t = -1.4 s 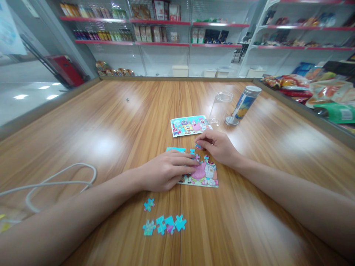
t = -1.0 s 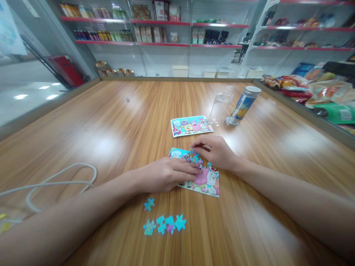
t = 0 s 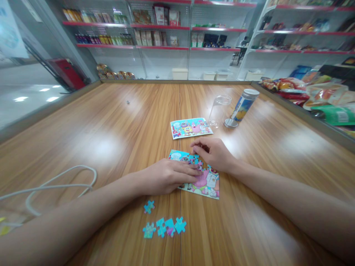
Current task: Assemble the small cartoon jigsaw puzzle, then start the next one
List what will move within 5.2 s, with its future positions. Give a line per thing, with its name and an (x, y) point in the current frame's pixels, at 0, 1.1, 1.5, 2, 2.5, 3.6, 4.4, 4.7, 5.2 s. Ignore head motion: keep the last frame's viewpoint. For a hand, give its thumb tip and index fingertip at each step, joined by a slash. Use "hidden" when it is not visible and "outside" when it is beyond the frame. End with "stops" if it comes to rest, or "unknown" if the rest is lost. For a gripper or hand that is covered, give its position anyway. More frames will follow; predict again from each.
partly assembled cartoon jigsaw puzzle: (194, 176) (193, 176) (193, 176) (192, 172) (186, 162) stops
small turquoise patterned puzzle piece: (193, 151) (192, 158) (195, 151) (199, 142) (199, 143) (199, 148) stops
plain turquoise puzzle piece: (180, 225) (180, 225) (180, 225) (180, 225) (180, 225) (180, 225) (180, 220) (180, 219) (178, 216)
left hand: (185, 180)/(201, 182) (185, 181)/(201, 183) (187, 181)/(203, 183) (185, 178)/(200, 178) (179, 168)/(193, 168) stops
right hand: (194, 149)/(191, 149) (199, 151)/(192, 155) (192, 158)/(194, 154) (197, 144)/(200, 146) (201, 142)/(198, 145) (201, 143)/(198, 142) (183, 235)/(175, 219) (183, 233)/(178, 216) (174, 243)/(173, 216)

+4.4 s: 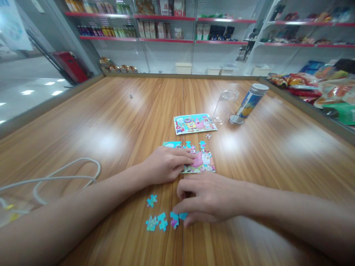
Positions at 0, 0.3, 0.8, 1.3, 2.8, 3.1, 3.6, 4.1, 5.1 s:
turquoise and magenta puzzle piece: (174, 219) (174, 219) (174, 219) (174, 218) hidden hidden (184, 226) (210, 135) (206, 143)
right hand: (185, 230)/(177, 213) (185, 228)/(180, 210) (177, 237)/(175, 211) (176, 226)/(180, 213) (187, 239)/(184, 233) (188, 237)/(175, 228) (186, 236)/(185, 224) (209, 135)/(208, 134) (206, 141)/(204, 142)

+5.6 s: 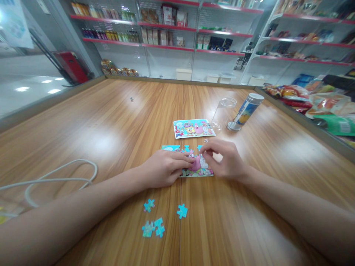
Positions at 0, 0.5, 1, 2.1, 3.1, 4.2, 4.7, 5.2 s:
plain turquoise puzzle piece: (182, 211) (184, 214) (186, 201) hidden (186, 203) stops
left hand: (180, 167)/(195, 169) (180, 167)/(194, 168) (181, 167)/(194, 169) (166, 141)/(175, 131) (185, 171)/(203, 165) (185, 173)/(202, 169) stops
right hand: (205, 155)/(202, 155) (191, 216)/(183, 213) (191, 203)/(186, 202) (186, 262)/(159, 205) (209, 140)/(207, 138) (211, 143)/(212, 143) (212, 142)/(215, 145) (214, 143)/(216, 144)

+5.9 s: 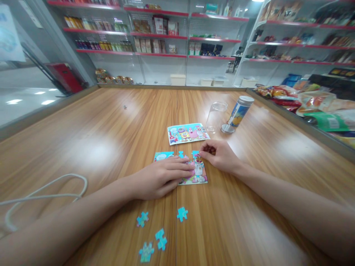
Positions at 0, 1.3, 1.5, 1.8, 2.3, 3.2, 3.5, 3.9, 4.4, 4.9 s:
turquoise puzzle piece with pink tip: (142, 219) (142, 219) (142, 219) (142, 219) (142, 219) (142, 219) (142, 219) (142, 219) (142, 219) (159, 215)
turquoise puzzle piece with yellow flower pattern: (146, 252) (146, 252) (146, 252) (146, 252) (146, 252) (146, 252) (146, 252) (146, 252) (146, 254) (154, 248)
left hand: (179, 181)/(197, 176) (179, 181)/(198, 176) (179, 181)/(197, 176) (179, 181)/(197, 176) (178, 181)/(196, 177) (177, 173)/(191, 170) (167, 158)/(174, 153) (170, 160)/(176, 154) (176, 162)/(182, 155) (175, 163)/(182, 155)
right hand: (200, 153)/(201, 155) (198, 155)/(200, 156) (198, 155)/(196, 149) (198, 154)/(198, 145) (205, 150)/(201, 146) (199, 156)/(192, 153) (199, 157)/(194, 155) (198, 158)/(194, 157) outside/(151, 247) (172, 244)/(160, 233)

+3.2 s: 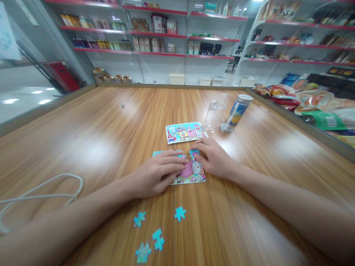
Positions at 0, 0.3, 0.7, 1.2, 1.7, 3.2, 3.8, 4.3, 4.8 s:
turquoise puzzle piece with pink tip: (139, 219) (139, 219) (139, 219) (139, 219) (157, 214) (191, 158) stops
turquoise puzzle piece with yellow flower pattern: (143, 253) (143, 253) (143, 253) (143, 253) (151, 248) stops
left hand: (175, 172)/(189, 168) (166, 157)/(173, 151) (168, 158)/(175, 152) (174, 161)/(181, 153) (174, 162)/(181, 153) (177, 178)/(191, 176) stops
right hand: (197, 155)/(191, 152) (197, 156)/(192, 154) (196, 156)/(192, 156) outside/(149, 246) (170, 243)/(158, 233) (192, 158)/(194, 158) (188, 157)/(192, 157) (196, 149)/(193, 149) (197, 161)/(196, 165)

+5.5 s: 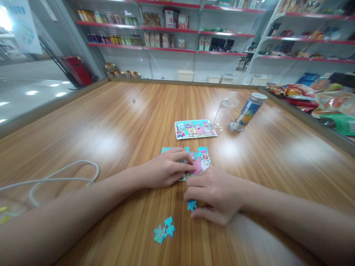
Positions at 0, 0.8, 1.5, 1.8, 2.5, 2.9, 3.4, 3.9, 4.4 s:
partly assembled cartoon jigsaw puzzle: (187, 163) (196, 173) (199, 177) (199, 177) (198, 176) (195, 168) (194, 168) (194, 169) (196, 173)
turquoise puzzle piece with yellow flower pattern: (160, 233) (160, 233) (160, 233) (160, 233) (167, 229) (178, 224) (182, 229) (177, 225) (177, 225)
narrow turquoise puzzle piece: (169, 226) (169, 226) (169, 226) (169, 226) hidden hidden hidden (185, 214) (189, 209)
plain turquoise puzzle piece: (192, 205) (199, 148) (196, 159) (197, 160) (196, 160) (192, 154) (191, 154) (191, 154) hidden
left hand: (187, 173)/(199, 172) (185, 184)/(205, 185) (184, 189)/(206, 190) (184, 189)/(207, 190) (189, 193)/(206, 192) (187, 180)/(204, 178) (186, 180)/(203, 179) (186, 180)/(201, 183) (185, 185)/(204, 186)
right hand: (193, 216)/(190, 205) (200, 148)/(199, 146) (198, 157)/(196, 157) (210, 157)/(202, 150) (181, 234)/(180, 232) (184, 227)/(180, 228) (194, 226)/(176, 226) (190, 211)/(183, 213) (195, 158)/(193, 154)

